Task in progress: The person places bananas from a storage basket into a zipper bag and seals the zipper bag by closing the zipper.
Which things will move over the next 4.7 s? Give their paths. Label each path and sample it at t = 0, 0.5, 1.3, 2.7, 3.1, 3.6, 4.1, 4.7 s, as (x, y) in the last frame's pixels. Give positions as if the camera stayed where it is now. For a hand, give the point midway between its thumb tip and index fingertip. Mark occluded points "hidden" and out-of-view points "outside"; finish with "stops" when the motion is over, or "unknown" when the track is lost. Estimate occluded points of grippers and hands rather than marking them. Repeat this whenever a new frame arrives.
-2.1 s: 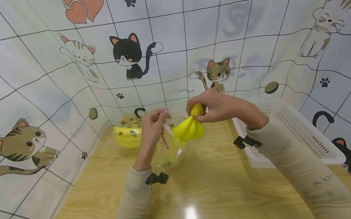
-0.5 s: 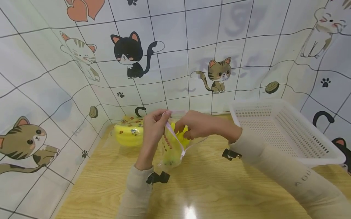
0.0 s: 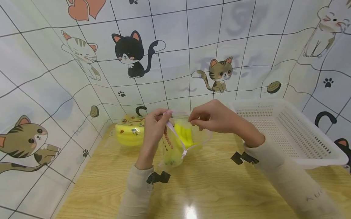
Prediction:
yellow banana bunch: (181, 139) (182, 141) (186, 143) (202, 146) (199, 145) stops
clear zipper bag with pink seal and red lettering: (178, 141) (182, 139) (186, 136) (199, 140) (200, 138) (200, 138) (201, 138) (198, 137)
left hand: (174, 113) (171, 112) (174, 114) (217, 110) (217, 110) (219, 112) (219, 113) (216, 113)
right hand: (194, 124) (210, 125) (211, 123) (215, 113) (216, 113) (219, 115) stops

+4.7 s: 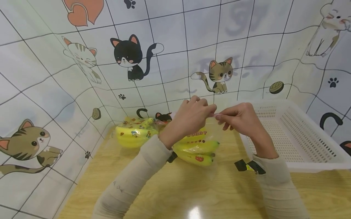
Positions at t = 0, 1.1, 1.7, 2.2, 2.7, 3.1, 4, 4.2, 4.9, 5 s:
left hand: (214, 115) (198, 115) (193, 117) (192, 121) stops

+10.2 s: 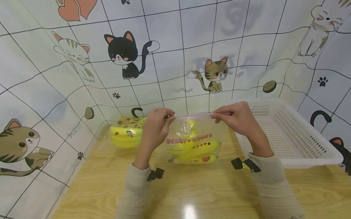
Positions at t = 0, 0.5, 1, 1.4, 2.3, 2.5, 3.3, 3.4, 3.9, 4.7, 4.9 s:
left hand: (177, 117) (172, 120) (166, 122) (161, 124) (162, 127) stops
right hand: (214, 116) (217, 115) (220, 114) (223, 113) (223, 116) stops

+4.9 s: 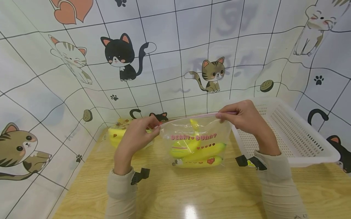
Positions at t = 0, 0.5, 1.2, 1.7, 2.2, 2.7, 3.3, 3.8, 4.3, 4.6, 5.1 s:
yellow banana bunch: (197, 150) (197, 150) (197, 150) (198, 150) (197, 150) (198, 150) (194, 149) (192, 148) (190, 146) (188, 147) (186, 143)
clear zipper bag with pink seal and red lettering: (195, 141) (195, 141) (195, 141) (195, 141) (195, 141) (195, 141) (191, 141) (189, 137) (187, 134) stops
left hand: (161, 129) (161, 129) (162, 129) (162, 130) (162, 130) (162, 129) (156, 124) (158, 117) (170, 126) (175, 138) (171, 131)
right hand: (220, 116) (219, 116) (219, 116) (219, 117) (219, 117) (218, 117) (216, 116) (215, 113) (209, 120) (207, 130) (203, 138)

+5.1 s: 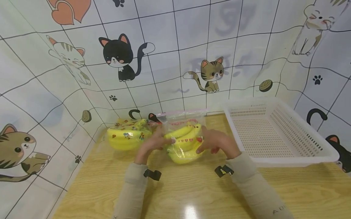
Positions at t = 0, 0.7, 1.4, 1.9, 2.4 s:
right hand: (202, 138) (195, 138) stops

